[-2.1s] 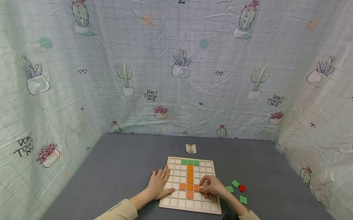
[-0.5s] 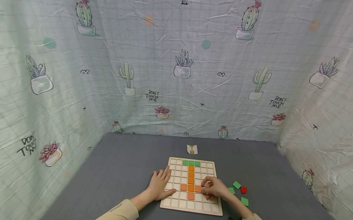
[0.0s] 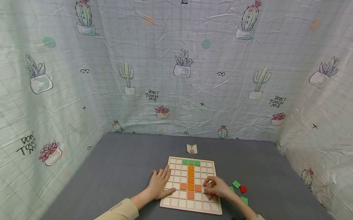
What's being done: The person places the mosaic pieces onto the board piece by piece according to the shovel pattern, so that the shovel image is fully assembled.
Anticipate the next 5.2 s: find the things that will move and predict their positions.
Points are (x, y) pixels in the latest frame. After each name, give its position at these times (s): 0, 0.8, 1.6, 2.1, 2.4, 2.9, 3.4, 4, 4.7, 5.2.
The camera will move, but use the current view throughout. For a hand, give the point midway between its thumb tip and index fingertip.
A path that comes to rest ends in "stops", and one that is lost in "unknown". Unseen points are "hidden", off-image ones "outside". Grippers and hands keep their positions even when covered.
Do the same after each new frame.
right hand: (203, 190) (217, 191) (234, 184) (237, 181) (237, 183) (236, 183) (235, 180) stops

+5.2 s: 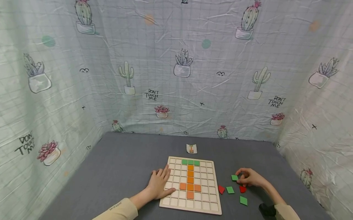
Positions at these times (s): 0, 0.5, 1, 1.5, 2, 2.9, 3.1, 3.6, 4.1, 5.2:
green square mosaic tile: (234, 178) (235, 177) (232, 178) (224, 180) (217, 184) (200, 190) (197, 191) (192, 192) (188, 193) (183, 194)
right hand: (236, 180) (237, 178) (233, 179) (225, 183) (218, 186) (201, 192) (198, 193) (192, 195) (188, 195) (184, 196)

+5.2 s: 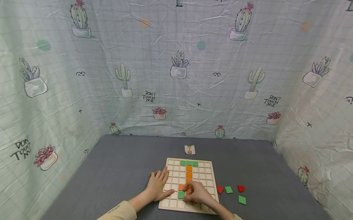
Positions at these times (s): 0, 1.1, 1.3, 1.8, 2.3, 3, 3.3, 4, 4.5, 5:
right hand: (182, 197) (183, 197) (184, 196) (190, 195) (201, 195) (224, 197) (231, 199) (244, 204) (244, 204) (243, 201)

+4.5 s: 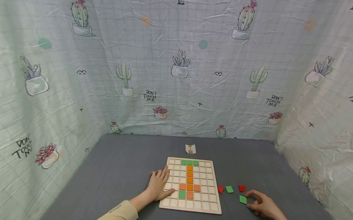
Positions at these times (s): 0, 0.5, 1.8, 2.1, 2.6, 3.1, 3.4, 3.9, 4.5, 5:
green square mosaic tile: (243, 199) (242, 197) (243, 197) (242, 198) (234, 196) (228, 197) (224, 197) (216, 198) (209, 200) (202, 201)
right hand: (245, 204) (244, 201) (243, 202) (243, 201) (235, 198) (229, 200) (225, 199) (217, 202) (209, 203) (202, 205)

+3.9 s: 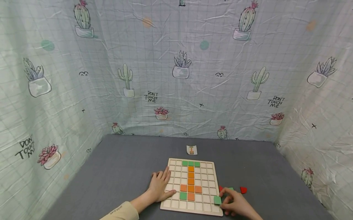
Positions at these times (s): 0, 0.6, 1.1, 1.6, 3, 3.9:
green square mosaic tile: (217, 200) (210, 201) (203, 202) (197, 203) (191, 205) (191, 205)
right hand: (218, 203) (211, 204) (204, 206) (198, 206) (193, 209) (192, 208)

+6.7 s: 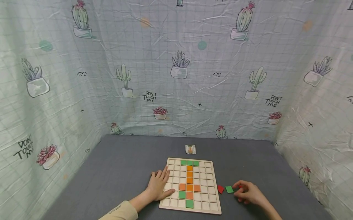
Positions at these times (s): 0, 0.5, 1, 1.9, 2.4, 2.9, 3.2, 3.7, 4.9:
green square mosaic tile: (229, 189) (229, 189) (229, 190) (229, 191) (229, 191) (229, 191) (229, 191) (227, 190) (213, 193)
right hand: (232, 193) (231, 192) (231, 193) (231, 194) (231, 195) (231, 194) (231, 194) (228, 193) (213, 197)

